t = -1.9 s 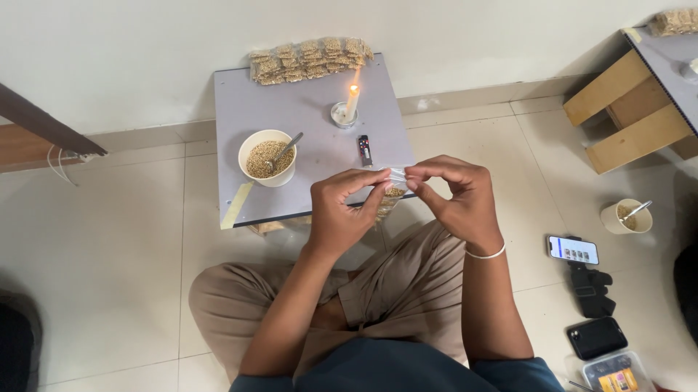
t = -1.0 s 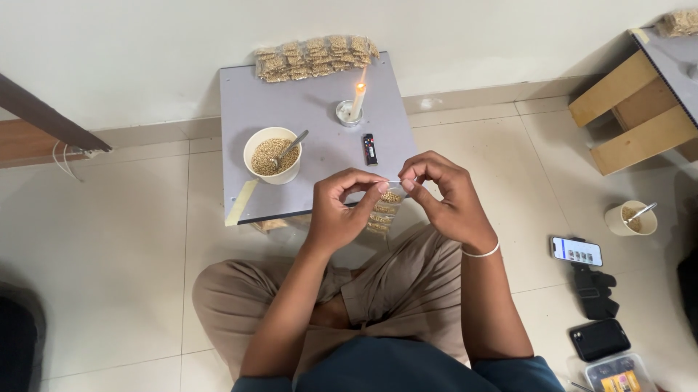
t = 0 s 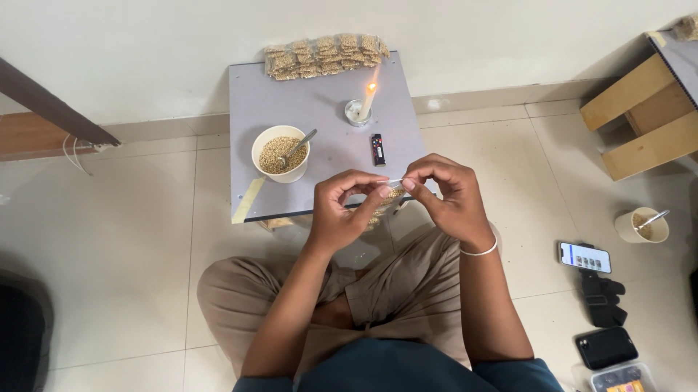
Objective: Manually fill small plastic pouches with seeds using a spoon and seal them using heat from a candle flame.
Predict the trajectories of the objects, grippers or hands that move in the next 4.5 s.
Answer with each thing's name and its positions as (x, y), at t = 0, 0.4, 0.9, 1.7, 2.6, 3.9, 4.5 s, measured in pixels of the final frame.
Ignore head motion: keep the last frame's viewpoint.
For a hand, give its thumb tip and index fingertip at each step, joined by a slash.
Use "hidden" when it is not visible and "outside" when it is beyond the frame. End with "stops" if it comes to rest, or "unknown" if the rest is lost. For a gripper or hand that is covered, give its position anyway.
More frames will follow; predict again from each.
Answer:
clear plastic strip of seed pouches: (386, 204) (391, 204) (387, 196) (383, 191) (364, 154) (364, 155) (373, 148)
left hand: (384, 188)/(385, 181) (383, 186)/(384, 182) (378, 184)/(378, 179) (373, 177)/(375, 172) (346, 112)/(347, 117) (346, 107)/(346, 110) (360, 98)/(361, 101)
right hand: (404, 184)/(406, 184) (407, 182)/(407, 181) (405, 179)/(405, 176) (401, 174)/(400, 170) (370, 108)/(369, 114) (371, 103)/(366, 106) (383, 96)/(381, 97)

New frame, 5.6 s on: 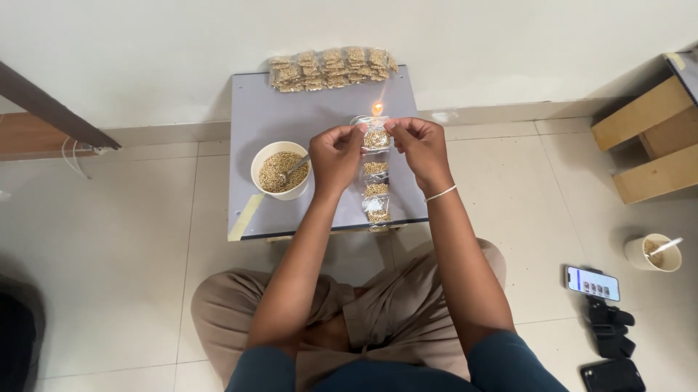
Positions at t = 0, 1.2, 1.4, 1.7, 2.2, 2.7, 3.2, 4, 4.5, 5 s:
clear plastic strip of seed pouches: (375, 174) (401, 185) (389, 196) (386, 211) (393, 235) (389, 298) (369, 297) (319, 267) (303, 260) (304, 252)
left hand: (364, 126)/(366, 130) (390, 155)/(389, 152) (381, 172)/(379, 165) (376, 194)/(375, 189) (395, 237)/(390, 218) (397, 295)/(389, 241) (381, 253)/(393, 242) (322, 251)/(322, 241) (298, 236)/(291, 225) (293, 231)/(294, 220)
right hand: (389, 124)/(385, 127) (418, 147)/(414, 148) (412, 163)/(409, 161) (414, 186)/(412, 183) (414, 212)/(413, 201) (404, 259)/(396, 242) (383, 322)/(370, 291) (334, 254)/(331, 219) (319, 153)/(319, 152) (324, 155)/(323, 158)

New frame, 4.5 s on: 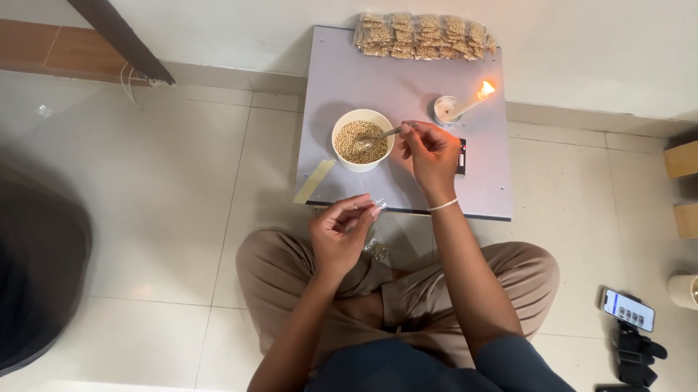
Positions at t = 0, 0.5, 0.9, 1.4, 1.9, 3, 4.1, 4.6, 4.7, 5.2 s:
clear plastic strip of seed pouches: (374, 234) (366, 226) (362, 223) (360, 203) (358, 198) (368, 203) (420, 263) (450, 306) (451, 304) (461, 310)
metal spoon: (383, 135) (387, 143) (398, 122) (395, 115) (393, 115) (401, 137) hidden (384, 136) stops
left hand: (372, 209)/(367, 197) (360, 203)/(359, 192) (362, 181)/(361, 174) (362, 167)/(361, 162) (358, 162)/(360, 156) (362, 153)/(369, 141) (414, 196)/(430, 154) (454, 282)/(462, 272) (453, 279)/(460, 272) (468, 294)/(458, 261)
right hand: (406, 127)/(403, 127) (405, 131)/(403, 133) (421, 108)/(415, 112) (419, 97)/(412, 97) (416, 98)/(410, 99) (420, 125)/(419, 119) (422, 241)/(420, 236) (473, 275)/(473, 270) (479, 278)/(478, 275) (483, 291)/(496, 269)

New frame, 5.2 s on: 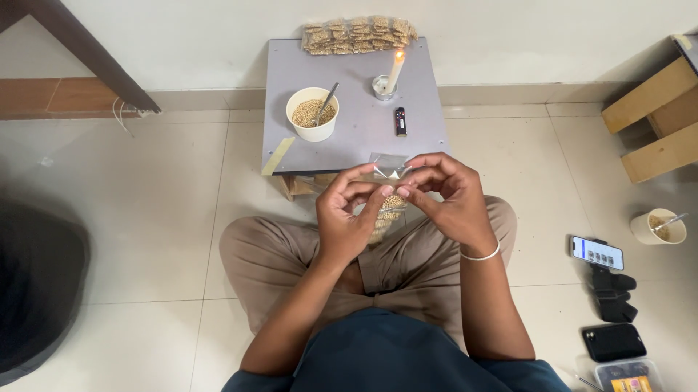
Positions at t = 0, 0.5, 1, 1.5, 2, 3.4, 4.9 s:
clear plastic strip of seed pouches: (387, 208) (386, 213) (382, 214) (383, 214) (392, 197) (390, 127) (399, 111)
left hand: (387, 190)/(376, 166) (384, 193)/(381, 180) (375, 195)/(378, 186) (384, 187)/(386, 182) (382, 172)/(385, 167) (379, 103)/(379, 104) (389, 60)/(389, 65)
right hand: (403, 189)/(408, 167) (407, 192)/(408, 179) (399, 193)/(397, 182) (400, 190)/(402, 182) (409, 170)/(409, 170) (405, 94)/(402, 97) (410, 60)/(407, 63)

